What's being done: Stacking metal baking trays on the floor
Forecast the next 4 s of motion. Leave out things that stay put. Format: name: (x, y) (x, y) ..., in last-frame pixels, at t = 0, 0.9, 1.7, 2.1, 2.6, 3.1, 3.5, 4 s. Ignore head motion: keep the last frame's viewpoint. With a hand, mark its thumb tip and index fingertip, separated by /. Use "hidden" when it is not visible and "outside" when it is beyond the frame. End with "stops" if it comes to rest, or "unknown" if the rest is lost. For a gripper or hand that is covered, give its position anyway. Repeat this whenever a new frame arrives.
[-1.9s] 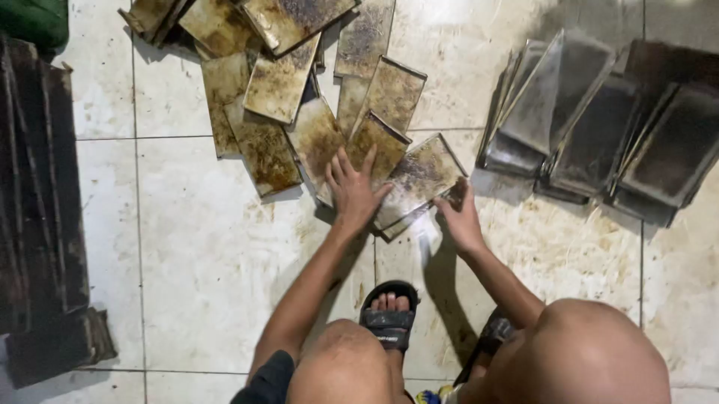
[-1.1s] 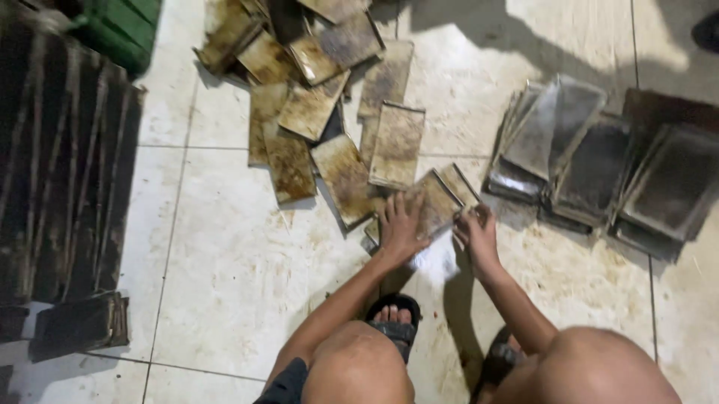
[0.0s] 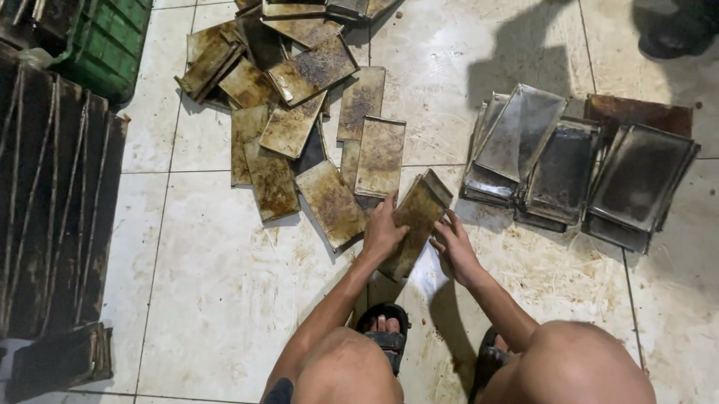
stack of metal baking trays: (416, 224) (420, 231) (427, 241) (432, 242) (424, 252) (430, 242) (426, 237) (422, 239)
brown stained baking tray: (413, 224) (385, 203) (411, 231) hidden hidden hidden hidden hidden
tan speckled baking tray: (380, 157) (380, 157) (380, 157) (380, 157) (389, 150) (404, 179) (427, 213) (419, 225)
baking tray with burnt brown patch: (331, 204) (331, 204) (331, 204) (331, 204) (331, 204) (331, 204) (331, 204) (353, 211)
left hand: (410, 230)/(397, 191) (398, 223)/(382, 195) (420, 247)/(420, 228) (422, 259)/(406, 228) (402, 184)/(378, 150) (389, 228)/(392, 210) (414, 245)/(410, 227) (356, 231)/(310, 213)
right hand: (435, 221)/(448, 211) (429, 228)/(438, 219) (439, 229)/(444, 231) (433, 243)/(446, 235) (441, 247)/(453, 234) (450, 240)/(459, 233) (445, 233)/(452, 229) (439, 237)/(452, 230)

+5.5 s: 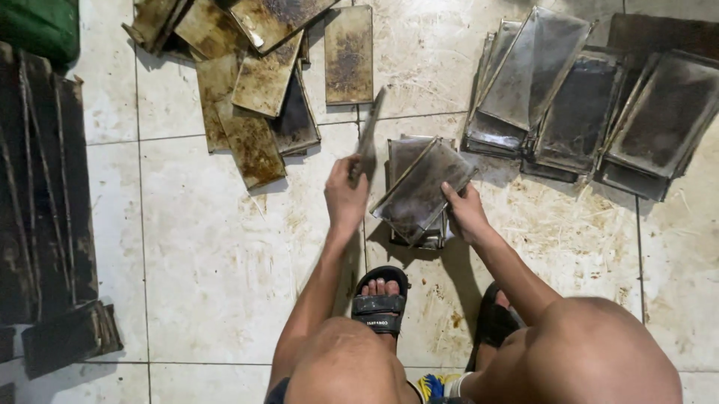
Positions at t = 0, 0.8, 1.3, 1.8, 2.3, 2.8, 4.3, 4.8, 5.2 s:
stack of metal baking trays: (420, 191) (420, 194) (425, 178) (436, 176) (535, 146) (633, 104) (539, 97) stops
olive-brown stained baking tray: (368, 135) (416, 189) hidden hidden hidden hidden hidden hidden hidden
mottled golden baking tray: (253, 146) (253, 146) (253, 146) (253, 146) (253, 146) (253, 146) (247, 145) (256, 153) (277, 153)
pale yellow stained baking tray: (266, 74) (266, 74) (266, 74) (266, 74) (266, 74) (266, 74) (266, 74) (266, 74) (314, 84)
dark baking tray with trays nested on it: (295, 116) (295, 116) (295, 116) (295, 116) (295, 116) (295, 116) (295, 116) (295, 116) (316, 147)
left hand: (364, 177)/(363, 160) (424, 202)/(399, 178) (439, 202)/(412, 152) (445, 202)/(420, 167) (540, 153)/(497, 109) (660, 109)/(607, 73) (285, 165)/(247, 153) (300, 167)/(244, 156) (309, 173)/(255, 159)
right hand: (440, 184)/(444, 180) (429, 189)/(440, 186) (432, 195)/(455, 157) (434, 193)/(451, 170) (556, 123)/(556, 131) (660, 80)/(668, 101) (367, 172)/(368, 153) (325, 160)/(329, 146) (318, 135)/(328, 130)

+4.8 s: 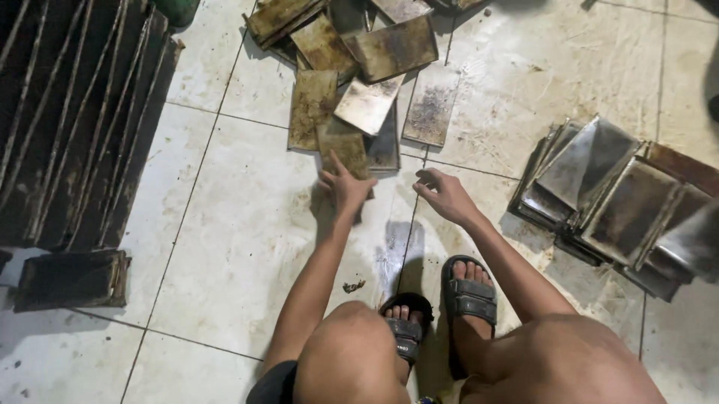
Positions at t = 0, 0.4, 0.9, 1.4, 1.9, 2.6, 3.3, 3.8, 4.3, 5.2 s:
mottled golden baking tray: (343, 151) (368, 161) (344, 153) (337, 175) (384, 158) hidden hidden hidden hidden hidden
pale yellow stained baking tray: (368, 102) (415, 114) (397, 113) (396, 125) (478, 133) (387, 196) hidden hidden hidden hidden
dark baking tray with trays nested on it: (382, 144) (395, 170) (381, 167) (376, 179) (389, 176) (388, 196) (426, 198) (445, 195) (435, 193) (445, 199)
yellowish grease-stained baking tray: hidden (398, 100) (398, 100) (398, 100) (398, 100) (398, 100) (398, 100) (380, 123) (393, 157) hidden
dark-spotted golden baking tray: hidden (355, 103) (355, 103) (355, 103) (355, 103) (355, 103) (355, 103) (355, 103) (355, 103) (366, 117)
left hand: (375, 181)/(329, 149) (391, 192)/(342, 156) (356, 202)/(333, 150) (355, 223)/(322, 174) (378, 201)/(378, 163) (375, 186)/(360, 174) (401, 156)/(397, 150) (414, 164)/(375, 133) (385, 183)/(379, 178) (360, 157)/(361, 109)
right hand: (415, 188)/(418, 176) (409, 161)/(414, 159) (426, 142)/(429, 141) (414, 133)/(416, 147) (470, 131)/(476, 138) (402, 192)/(404, 174) (446, 181)/(452, 182) (468, 181)/(468, 183) (464, 176)/(461, 177) (463, 179)/(461, 185)

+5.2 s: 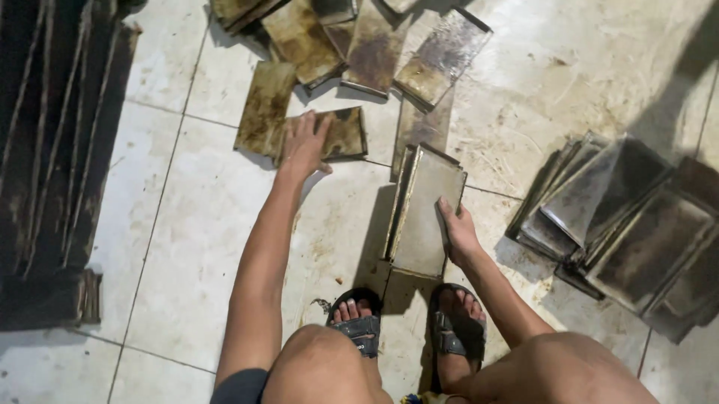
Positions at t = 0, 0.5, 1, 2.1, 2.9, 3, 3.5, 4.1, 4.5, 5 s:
dark baking tray with trays nested on it: (427, 213) (423, 197) (426, 210) (462, 201) (435, 205) (428, 205) (423, 218) (524, 239) (699, 305) (653, 289)
dark-spotted golden baking tray: (326, 136) (377, 184) hidden hidden hidden hidden hidden hidden hidden hidden
left hand: (329, 172)/(328, 118) (368, 182)/(363, 165) (409, 190)/(409, 183) (432, 206)/(425, 187) (430, 215)/(414, 203) (417, 213)/(404, 200) (417, 230)/(401, 202) (503, 283)/(506, 231) (514, 300)/(521, 269) (496, 294)/(506, 269)
right hand: (442, 196)/(443, 199) (443, 189)/(444, 187) (445, 202)/(447, 195) (501, 193)/(499, 192) (468, 205)/(510, 184) (443, 219)/(485, 188) (424, 244)/(450, 208) (552, 248)/(555, 257) outside (715, 300)/outside

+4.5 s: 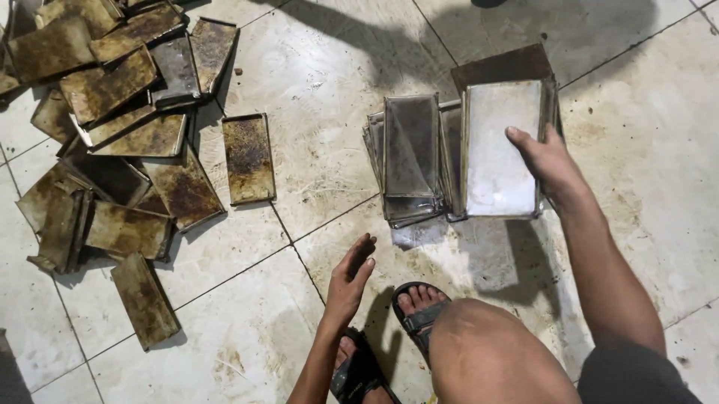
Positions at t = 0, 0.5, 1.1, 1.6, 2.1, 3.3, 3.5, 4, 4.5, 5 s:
dark baking tray with trays nested on it: (502, 148) (484, 160) (460, 147) stops
rimmed baking tray with dark burnt patch: (248, 158) (248, 158) (248, 158) (228, 153) (271, 191) (317, 212) (326, 217) (304, 211) (308, 220) (315, 213)
tan baking tray with burnt speckles: (144, 137) (144, 137) (144, 137) (144, 137) (144, 137) (150, 173) (147, 196) (170, 222) (235, 245) (289, 237)
blackened baking tray: hidden hidden hidden hidden hidden hidden (123, 261) (156, 252) (286, 301) (286, 301)
left hand: (373, 261)/(368, 235) (368, 266)/(365, 243) (289, 238)/(273, 221) (264, 190)/(229, 170) (257, 224)/(265, 214) (166, 210)/(160, 177) (157, 218)/(157, 196) (149, 222)/(133, 207) (205, 232)/(204, 229) (257, 225)/(263, 221)
right hand: (495, 129)/(533, 130) (492, 142)/(519, 133) (383, 209)/(382, 185) (287, 237)/(289, 233) (295, 193)/(308, 183) (329, 212)/(341, 198) (340, 218)/(354, 202) (319, 217)/(323, 202) (316, 222)/(330, 201) (328, 215)/(327, 205)

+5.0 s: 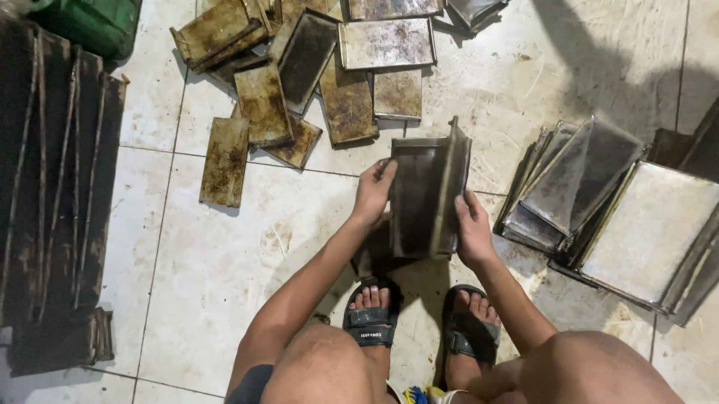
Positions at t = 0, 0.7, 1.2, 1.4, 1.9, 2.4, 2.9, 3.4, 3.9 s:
rimmed baking tray with dark burnt patch: (449, 189) (481, 178) (464, 198) (460, 195) (443, 202) (440, 209) (454, 191) (447, 192) (390, 189)
blackened baking tray: (376, 252) (394, 236) (380, 229) (391, 199) hidden hidden hidden hidden hidden
rust-brown stained baking tray: (347, 101) (347, 101) (347, 101) (347, 101) (347, 101) (352, 104) (366, 163) (383, 182) hidden
left hand: (394, 163)/(400, 162) (379, 230)/(378, 204) (367, 226)/(365, 216) (376, 207)/(374, 193) (398, 218)/(404, 206) (359, 143)/(359, 135) (368, 193)/(355, 194) (367, 221)/(370, 226) (387, 206)/(365, 198)
right hand: (462, 200)/(464, 188) (476, 197)/(495, 182) (465, 211)/(480, 193) (465, 211)/(472, 202) (451, 218)/(459, 201) (445, 227)/(460, 208) (460, 210)/(463, 199) (451, 210)/(461, 194) (410, 201)/(419, 173)

